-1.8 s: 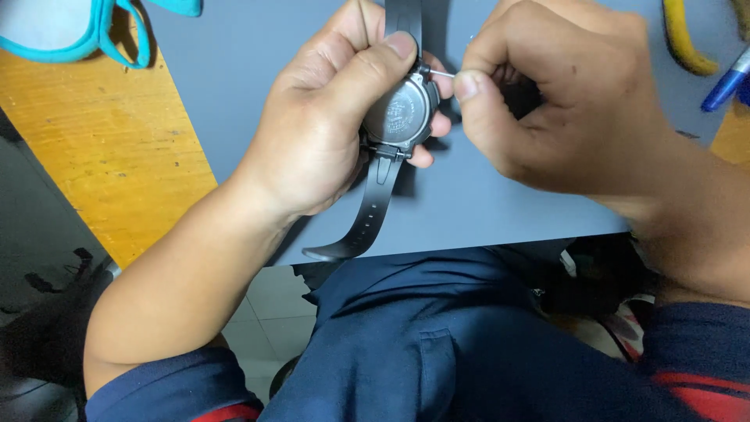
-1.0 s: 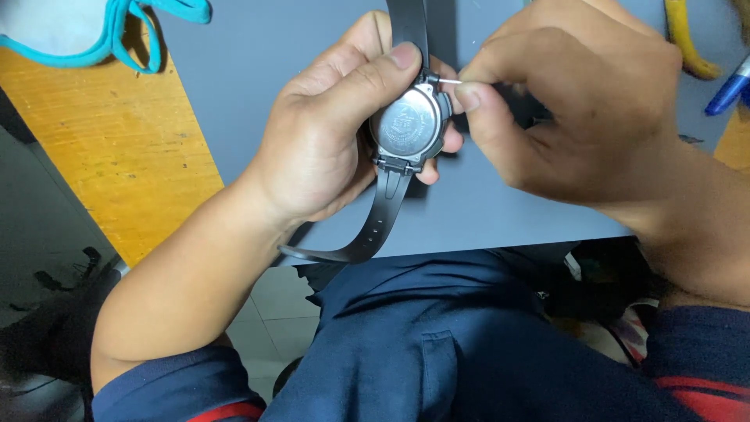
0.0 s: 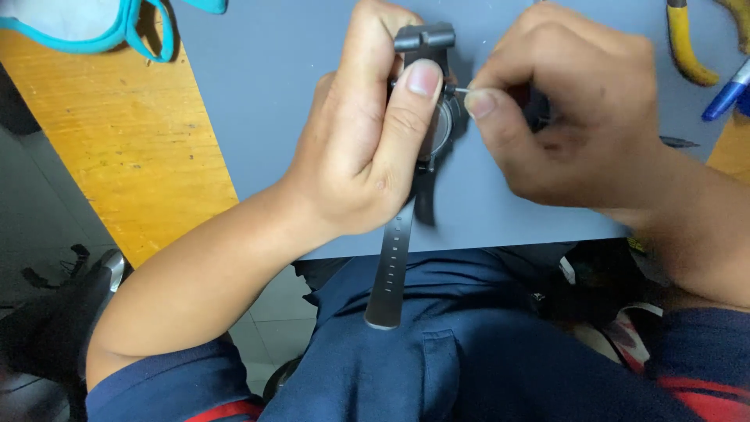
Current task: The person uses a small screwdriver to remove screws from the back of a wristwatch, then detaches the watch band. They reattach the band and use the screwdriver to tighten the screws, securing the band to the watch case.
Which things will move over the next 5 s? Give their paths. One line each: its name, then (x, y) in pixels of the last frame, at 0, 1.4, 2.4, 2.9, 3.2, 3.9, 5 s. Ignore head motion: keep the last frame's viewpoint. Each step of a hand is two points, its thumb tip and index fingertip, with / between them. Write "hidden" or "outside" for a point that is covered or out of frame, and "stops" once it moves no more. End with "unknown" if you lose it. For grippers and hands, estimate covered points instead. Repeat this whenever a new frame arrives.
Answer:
black wristwatch with perforated strap: (435, 129) (436, 115) (398, 98) (397, 108) (400, 113) (407, 113) (427, 81)
black watch band half: (425, 47) (438, 10) outside (509, 40) (508, 58) (480, 87) (529, 58)
thin metal strap pin: (462, 90) (468, 74) hidden hidden hidden hidden hidden
left hand: (425, 71)/(421, 69) (448, 56)/(426, 75) (460, 73)/(456, 94) (451, 86)/(436, 102) (451, 103)/(429, 125) (456, 108)/(442, 97) (444, 87)/(460, 36)
right hand: (474, 88)/(484, 100) (478, 62)/(491, 75) (465, 74)/(493, 77) (459, 82)/(513, 73) (465, 122)/(470, 63) (477, 110)/(484, 64) (500, 65)/(520, 23)

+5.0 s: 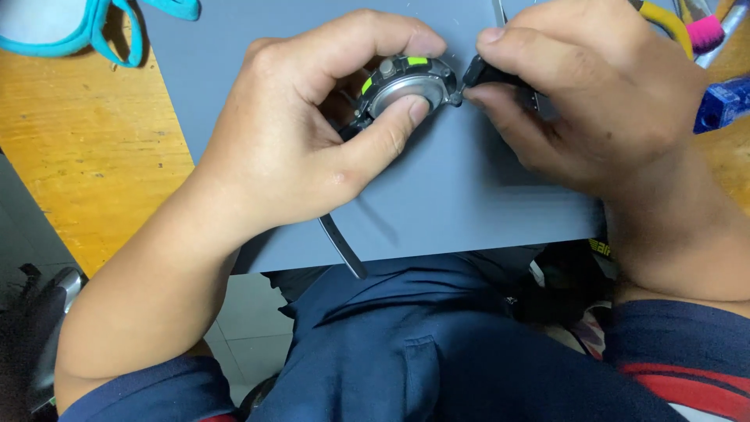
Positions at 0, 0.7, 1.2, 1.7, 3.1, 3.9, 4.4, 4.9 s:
black wristwatch with perforated strap: (405, 94) (403, 97) (395, 108) (384, 116) (399, 126) stops
black watch band half: (498, 75) (465, 92) (460, 113) (460, 118) (447, 128) (451, 125) (450, 127) (448, 132)
left hand: (422, 100)/(435, 53) (421, 102)/(437, 63) (415, 106)/(428, 88) (400, 114)/(422, 111) (427, 115)/(437, 115) (429, 112)/(440, 125) (432, 115)/(443, 123) (438, 125)/(441, 124)
right hand: (472, 81)/(489, 43) (465, 95)/(467, 63) (450, 123)/(453, 83) (437, 128)/(445, 97) (444, 139)/(455, 115) (449, 126)/(453, 113) (449, 134)/(455, 112) (451, 140)/(458, 119)

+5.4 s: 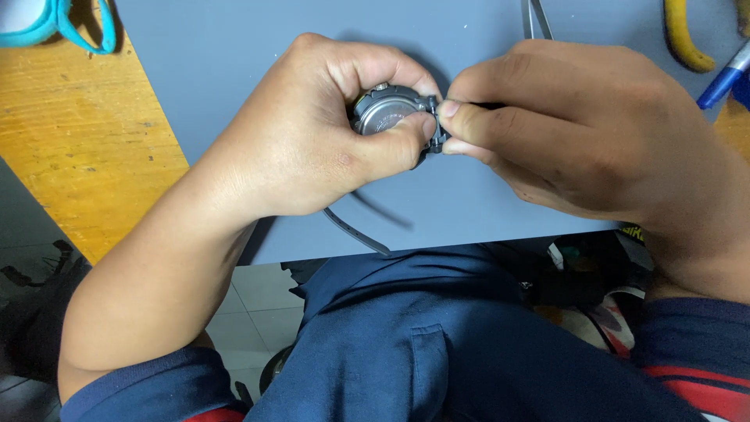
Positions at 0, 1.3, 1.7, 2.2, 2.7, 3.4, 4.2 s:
black wristwatch with perforated strap: (393, 122) (391, 121) (393, 119) (396, 121) (397, 78) (408, 65) (414, 100)
black watch band half: (448, 131) (446, 128) (448, 124) (450, 121) outside outside (380, 86)
metal tweezers: (534, 19) (534, 19) (534, 19) (534, 19) (534, 19) (581, 9) (532, 178)
left hand: (428, 123)/(441, 124) (427, 126)/(441, 120) (429, 124)/(443, 117) (431, 123)/(441, 120) (412, 55)/(410, 24) (429, 60)/(441, 4) (429, 104)/(432, 20)
right hand: (452, 135)/(465, 128) (461, 108)/(464, 118) (471, 107)/(457, 115) (467, 105)/(455, 109) outside/(667, 10) outside (514, 195)/(537, 155)

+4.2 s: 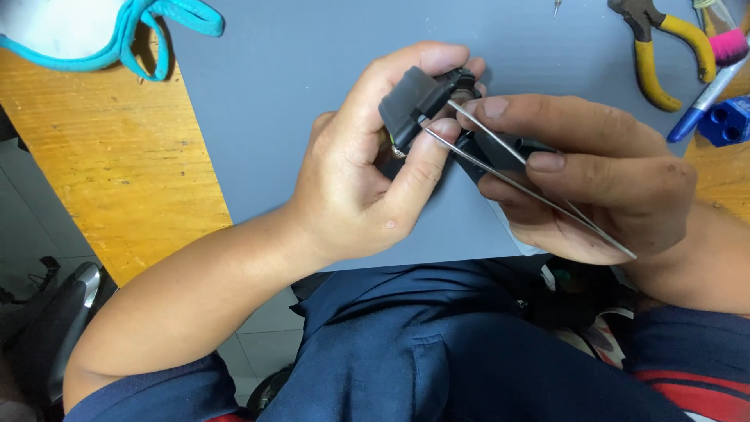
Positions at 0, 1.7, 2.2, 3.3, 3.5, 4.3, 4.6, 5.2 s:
black wristwatch with perforated strap: (436, 115) (424, 111) (425, 128) (422, 146) (421, 149) (419, 161) (422, 161) (436, 160)
black watch band half: (408, 103) (420, 45) (422, 67) (488, 56) (485, 64) (472, 91) (469, 80) (530, 97)
metal tweezers: (530, 185) (490, 44) stops
dark pen-shaped screwdriver: (578, 148) (578, 148) (696, 131) (666, 201) (703, 246) (690, 246) outside (498, 70)
left hand: (448, 119)/(453, 53) (454, 102)/(458, 62) (453, 121)/(463, 87) (457, 127)/(473, 104) (457, 132)/(475, 107) (460, 145)/(476, 124) (465, 146)/(477, 128) (465, 167)/(479, 162)

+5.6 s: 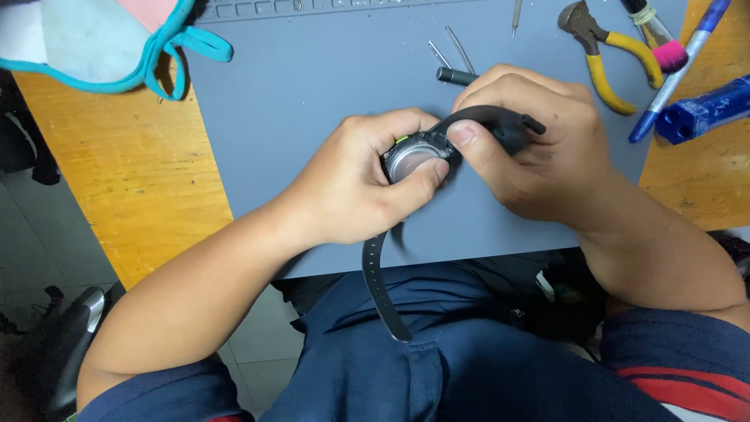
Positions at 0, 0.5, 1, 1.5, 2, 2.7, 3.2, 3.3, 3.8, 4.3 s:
black wristwatch with perforated strap: (418, 161) (414, 157) (414, 159) (413, 158) (418, 159) (409, 154) (409, 157) (406, 153) (415, 156) (408, 146)
black watch band half: (490, 114) (493, 117) (491, 127) (499, 121) (503, 116) (497, 134) (492, 143) (486, 147) (502, 153) (482, 147)
left hand: (441, 163)/(437, 166) (439, 161)/(445, 158) (446, 158)/(449, 161) (439, 161)/(440, 151) (443, 165)/(431, 141) (447, 159)/(443, 153) (446, 155)/(442, 151) (441, 152)/(434, 144) (442, 167)/(445, 144) (414, 151)/(422, 126)
right hand: (458, 120)/(459, 124) (457, 121)/(457, 123) (462, 130)/(459, 124) (460, 132)/(457, 125) (461, 127)/(460, 125) (460, 131)/(466, 135) (453, 141)/(466, 136) (445, 143)/(455, 120) (453, 143)/(458, 137) (435, 145)/(439, 123)

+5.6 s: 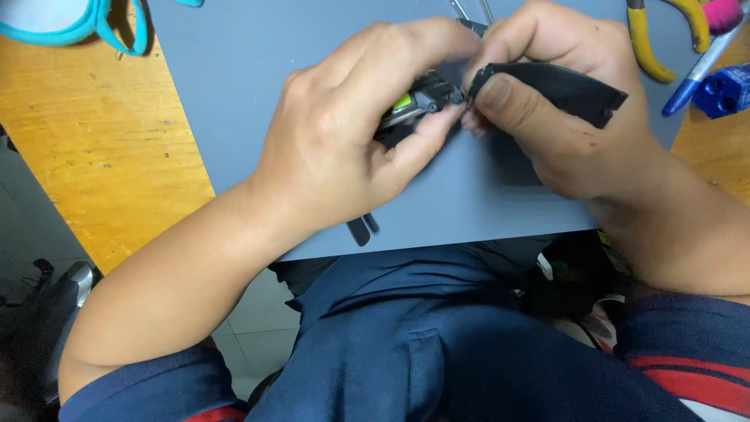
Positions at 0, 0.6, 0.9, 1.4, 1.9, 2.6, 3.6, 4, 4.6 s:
black watch band half: (551, 88) (556, 93) (556, 96) (565, 88) (550, 90) (533, 97) (508, 111) stops
left hand: (447, 99)/(462, 56) (461, 105)/(481, 70) (461, 106)/(478, 72) (462, 112)/(473, 62) (446, 122)/(448, 83) (435, 121)/(437, 84) (435, 120)/(438, 89) (438, 119)/(444, 86) (439, 120)/(457, 84)
right hand: (479, 86)/(468, 84) (478, 97)/(472, 91) (477, 96)/(471, 92) (487, 82)/(477, 82) (477, 82)/(472, 77) (460, 88)/(462, 87) (444, 104)/(463, 94) (450, 102)/(466, 93) (454, 96)/(470, 94)

